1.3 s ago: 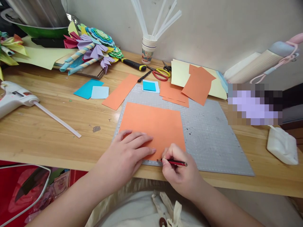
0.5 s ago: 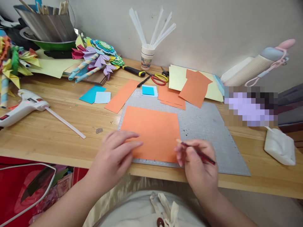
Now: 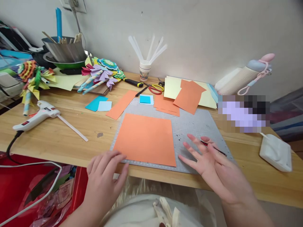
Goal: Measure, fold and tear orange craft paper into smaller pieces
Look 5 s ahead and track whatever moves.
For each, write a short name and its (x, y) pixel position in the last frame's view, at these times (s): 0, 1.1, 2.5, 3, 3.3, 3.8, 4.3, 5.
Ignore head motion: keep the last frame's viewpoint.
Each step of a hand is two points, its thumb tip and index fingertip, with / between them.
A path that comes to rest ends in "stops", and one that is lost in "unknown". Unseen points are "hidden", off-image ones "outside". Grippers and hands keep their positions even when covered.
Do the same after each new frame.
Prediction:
red and black pencil: (213, 147) (209, 130) stops
large orange paper sheet: (146, 139) (146, 139) (168, 133) (165, 131) stops
left hand: (124, 163)/(126, 157) (151, 117)/(147, 115) (146, 141)/(143, 146) (145, 129)/(146, 128) (142, 129)/(145, 128) stops
right hand: (209, 143)/(205, 142) (215, 137)/(205, 132) (172, 166)/(157, 150) (148, 156)/(143, 140) (147, 156)/(142, 141) (148, 158)/(142, 144) unknown

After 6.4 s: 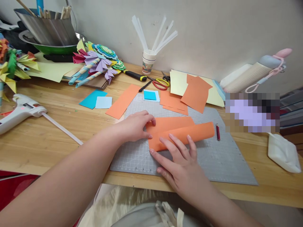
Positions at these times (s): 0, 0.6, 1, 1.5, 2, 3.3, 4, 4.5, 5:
large orange paper sheet: (176, 132) (178, 134) (173, 134) (174, 133) (169, 139) (170, 141) (173, 141) (173, 140) (170, 141)
left hand: (151, 137)/(154, 127) (152, 136)/(154, 127) (153, 135)/(154, 126) (153, 134)/(156, 127) (174, 174)/(176, 155) (161, 173)/(163, 161) (168, 175)/(168, 163) (167, 183)/(169, 165) (133, 172)/(147, 160)
right hand: (160, 165)/(152, 152) (171, 161)/(159, 151) (202, 155)/(190, 147) (210, 149)/(204, 144) (183, 172)/(181, 150) (186, 173)/(179, 164) (221, 177)/(211, 167) (200, 176)/(193, 162) (199, 177)/(192, 163)

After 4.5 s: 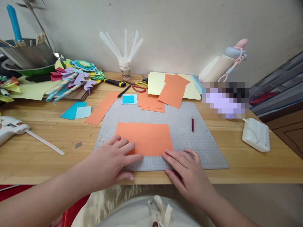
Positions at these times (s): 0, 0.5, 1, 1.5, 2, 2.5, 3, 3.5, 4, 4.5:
large orange paper sheet: (144, 139) (142, 140) (142, 140) (150, 138) (128, 124) (148, 149) (148, 141) (148, 139) stops
left hand: (135, 178)/(139, 162) (106, 172)/(118, 160) (114, 159)/(114, 154) (137, 146)/(130, 143) (138, 139)/(139, 132) (118, 166)/(133, 156) (122, 154)/(120, 157) (140, 160)/(148, 154) (141, 160)/(145, 151) (141, 160)/(145, 150)
right hand: (169, 168)/(162, 156) (169, 169)/(162, 157) (169, 170)/(163, 157) (186, 164)/(185, 151) (157, 153)/(142, 137) (181, 168)/(165, 156) (179, 149)/(183, 157) (177, 144)/(180, 145) (154, 179)/(149, 176) (184, 178)/(176, 174)

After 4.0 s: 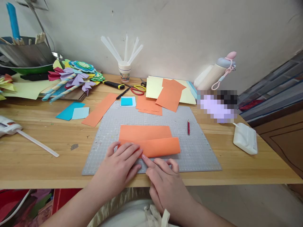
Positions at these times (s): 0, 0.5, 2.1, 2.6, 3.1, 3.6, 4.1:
large orange paper sheet: (147, 141) (147, 141) (147, 141) (154, 151) (145, 146) (142, 149) (145, 150)
left hand: (139, 162)/(143, 153) (139, 162)/(143, 152) (124, 157)/(124, 150) (126, 151)/(134, 161) (111, 120)/(124, 120) (132, 126)/(137, 120) (133, 126)/(136, 118)
right hand: (151, 181)/(146, 178) (180, 180)/(173, 176) (193, 164)/(193, 165) (176, 140)/(173, 127) (158, 124)/(157, 119) (161, 119)/(162, 113) (161, 122)/(161, 117)

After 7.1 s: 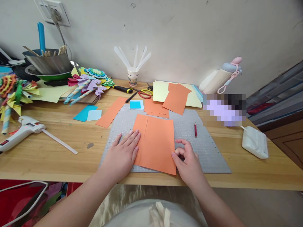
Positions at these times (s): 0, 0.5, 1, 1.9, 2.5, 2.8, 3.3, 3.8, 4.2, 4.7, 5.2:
large orange paper sheet: hidden (158, 144) (162, 148) (175, 146) (175, 147) (173, 145) (176, 145) (149, 149) (150, 137) (148, 136) (145, 137)
narrow orange paper strip: hidden hidden (139, 138) (82, 105) (103, 122) stops

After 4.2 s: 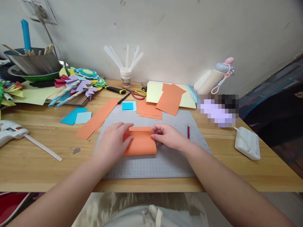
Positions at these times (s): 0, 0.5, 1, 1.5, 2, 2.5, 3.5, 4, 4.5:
left hand: (130, 137)/(134, 128) (135, 159)/(151, 153) (132, 165)/(145, 156) (135, 166)/(148, 158) (135, 166)/(147, 159) (134, 166)/(147, 159) (136, 166)/(147, 159) (141, 159)/(146, 159) (144, 155)/(153, 145)
right hand: (152, 137)/(152, 136) (150, 135)/(153, 138) (150, 138)/(152, 139) (151, 137)/(153, 138) (152, 137)/(154, 138) (152, 137)/(154, 139) (152, 136)/(151, 137) (156, 132)/(149, 136) (158, 133)/(149, 137)

